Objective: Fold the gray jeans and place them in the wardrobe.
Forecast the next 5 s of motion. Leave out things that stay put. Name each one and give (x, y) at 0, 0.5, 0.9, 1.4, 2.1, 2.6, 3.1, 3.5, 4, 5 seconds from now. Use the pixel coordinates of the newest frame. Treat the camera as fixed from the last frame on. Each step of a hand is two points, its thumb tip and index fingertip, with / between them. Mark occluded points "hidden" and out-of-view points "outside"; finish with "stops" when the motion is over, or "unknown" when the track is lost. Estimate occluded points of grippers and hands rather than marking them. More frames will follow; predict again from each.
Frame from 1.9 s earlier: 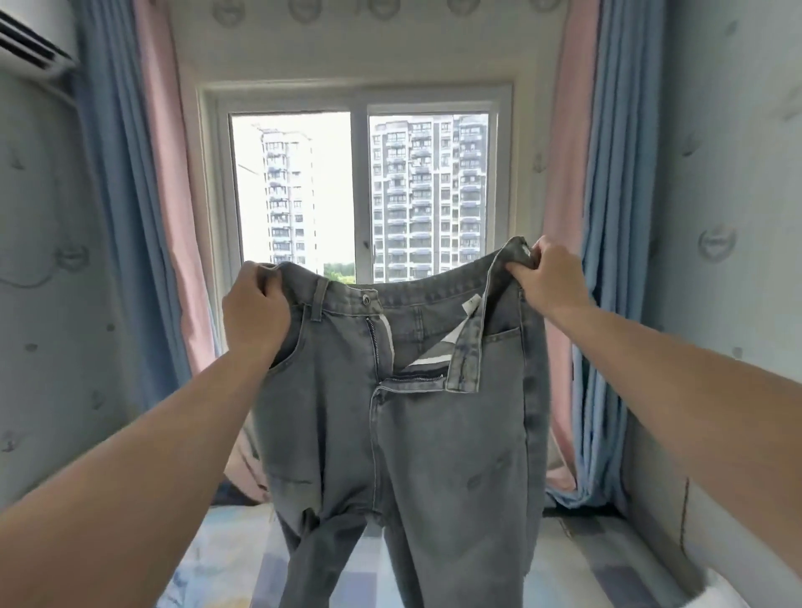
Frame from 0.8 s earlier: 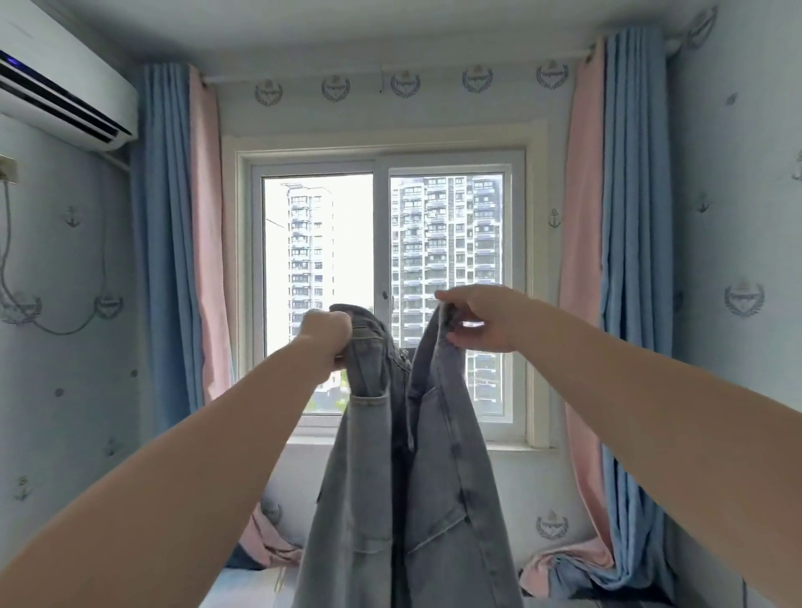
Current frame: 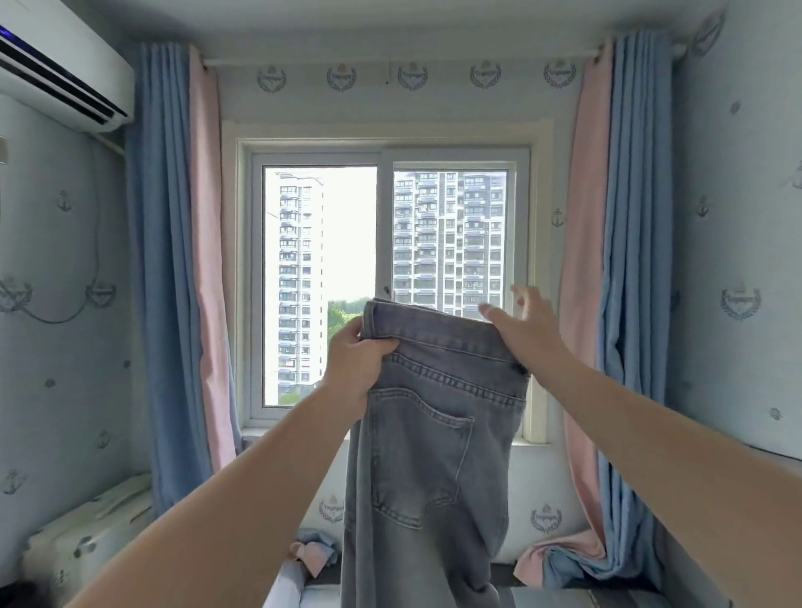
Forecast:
gray jeans: (429, 464) (293, 465) (179, 439) outside hidden outside outside outside outside outside
left hand: (397, 346)/(396, 325) (268, 321)/(264, 301) (143, 254)/(122, 236) outside outside outside outside outside outside outside
right hand: (476, 302)/(504, 286) (364, 357)/(375, 360) (271, 295)/(285, 295) (99, 249)/(78, 244) outside outside outside outside outside outside

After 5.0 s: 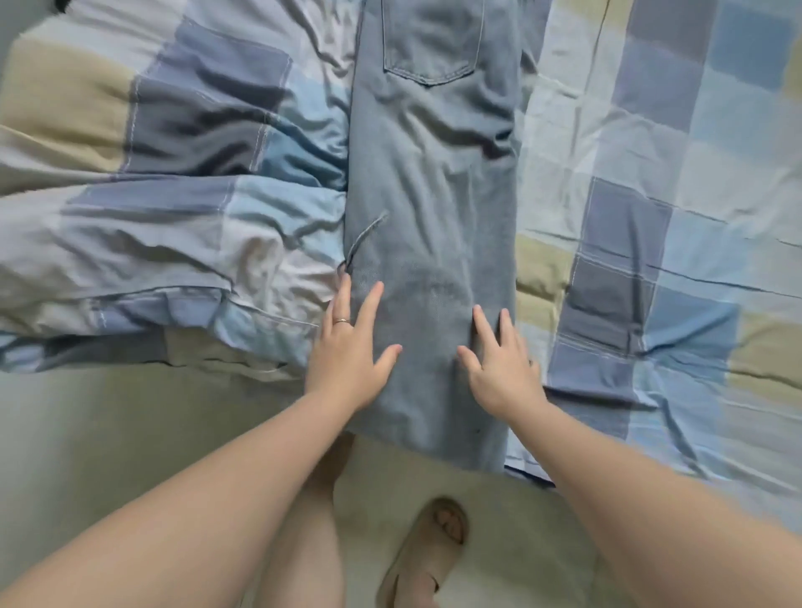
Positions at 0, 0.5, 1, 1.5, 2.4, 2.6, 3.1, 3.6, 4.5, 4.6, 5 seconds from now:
gray jeans: (432, 232) (427, 308) (429, 351) (429, 478) outside outside outside hidden (350, 188) (361, 209) (372, 193)
left hand: (397, 346)/(375, 283) (383, 411)/(358, 394) (381, 519)/(370, 491) outside outside outside outside unknown
right hand: (461, 345)/(477, 306) (470, 404)/(501, 373) (463, 507)/(469, 491) outside unknown

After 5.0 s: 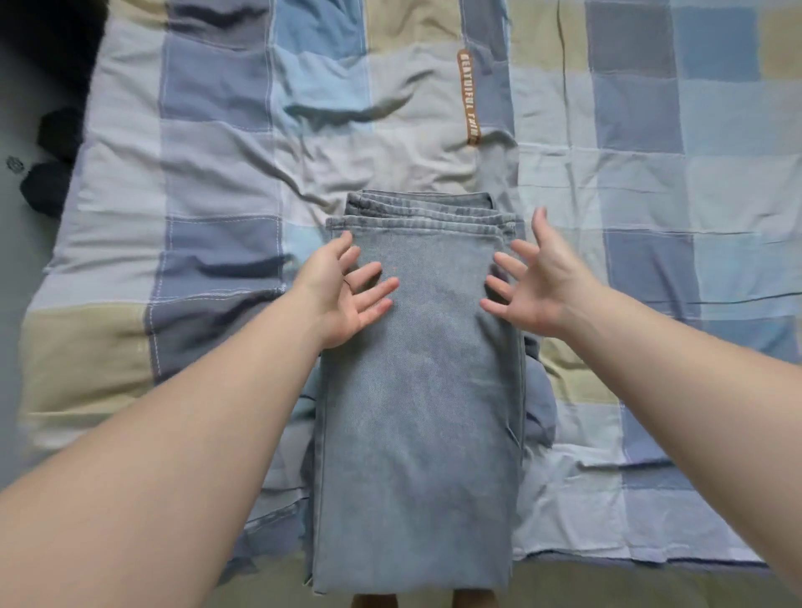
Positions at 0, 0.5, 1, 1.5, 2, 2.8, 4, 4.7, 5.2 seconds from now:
gray jeans: (420, 395) (420, 395) (423, 421) (427, 438) (443, 483) (443, 269) (435, 273) (459, 413) outside
left hand: (353, 236)/(366, 247) (362, 496)/(370, 503) (346, 578)/(324, 564) (349, 605)/(339, 599) (337, 598)/(287, 519) (386, 230)/(356, 193) (409, 266)/(331, 228) (409, 390)/(349, 382) outside
right hand: (529, 206)/(502, 240) (551, 443)/(516, 456) (478, 550)/(491, 534) (497, 607)/(500, 593) (590, 576)/(604, 535) (540, 199)/(533, 190) (467, 286)/(490, 275) (502, 394)/(503, 394) outside

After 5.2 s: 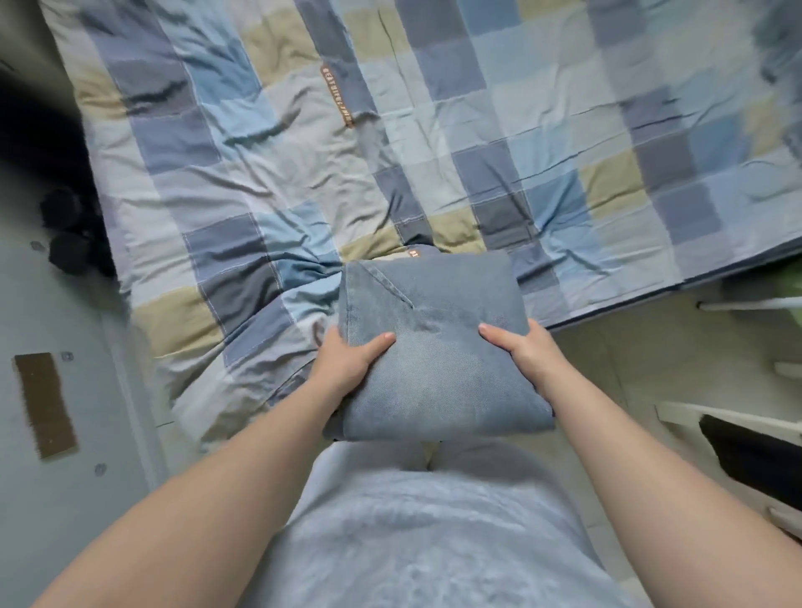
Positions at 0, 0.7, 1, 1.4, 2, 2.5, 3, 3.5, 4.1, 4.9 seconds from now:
gray jeans: (439, 349) outside outside outside outside outside outside outside outside outside
left hand: (394, 334)/(360, 326) outside outside outside outside outside outside outside outside outside
right hand: (479, 332)/(487, 318) outside outside outside outside outside outside outside outside outside

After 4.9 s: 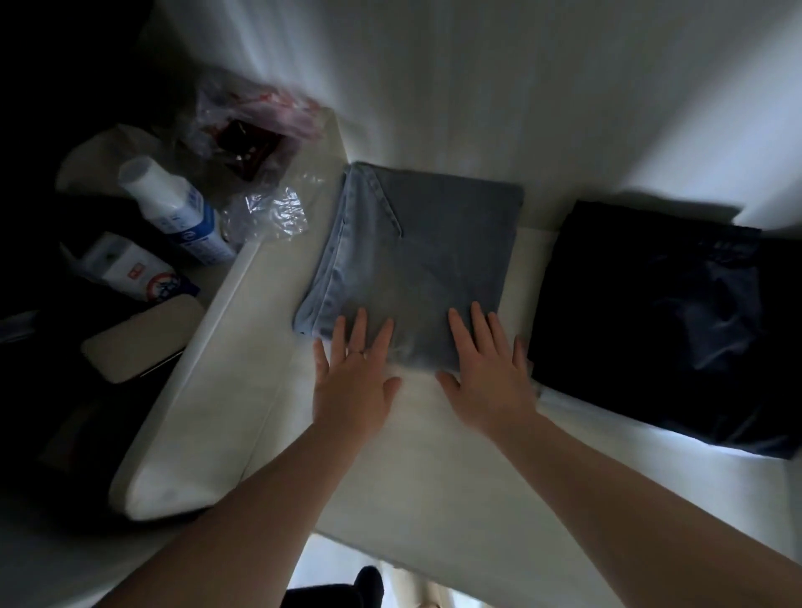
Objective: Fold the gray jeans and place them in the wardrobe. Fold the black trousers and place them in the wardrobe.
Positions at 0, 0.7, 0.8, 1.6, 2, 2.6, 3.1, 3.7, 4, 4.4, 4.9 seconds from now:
left hand: (399, 371)/(387, 313) (464, 606)/(424, 512) outside/(413, 568) unknown
right hand: (437, 364)/(455, 304) outside/(561, 542) outside/(581, 587) unknown

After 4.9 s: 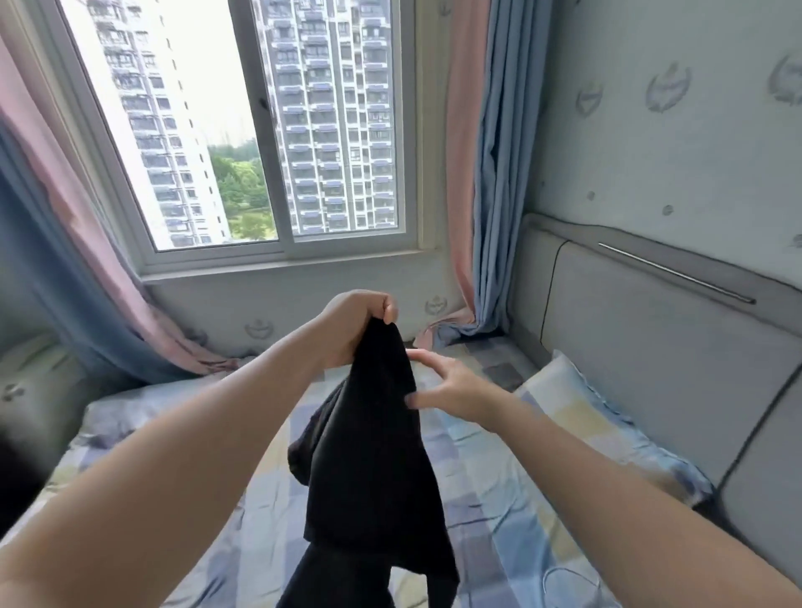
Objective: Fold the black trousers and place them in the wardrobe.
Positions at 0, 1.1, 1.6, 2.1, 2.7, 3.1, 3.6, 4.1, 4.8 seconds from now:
black trousers: (370, 476) (406, 503) (386, 496) (357, 490) (419, 492) (445, 484) (380, 483) (377, 459) (415, 490)
left hand: (382, 329)/(386, 324) (372, 445)/(375, 439) (386, 451)/(379, 449) (332, 424)/(341, 428) (395, 468)/(358, 404) (444, 468)/(447, 452) (378, 396)/(386, 408) (347, 363)/(374, 373) (395, 436)/(399, 435)
right hand: (402, 400)/(390, 357) (426, 422)/(423, 430) (389, 398)/(377, 398) (384, 473)/(377, 470) (413, 402)/(412, 407) (432, 372)/(424, 373) (432, 380)/(430, 374) (403, 454)/(396, 442) (422, 380)/(415, 384)

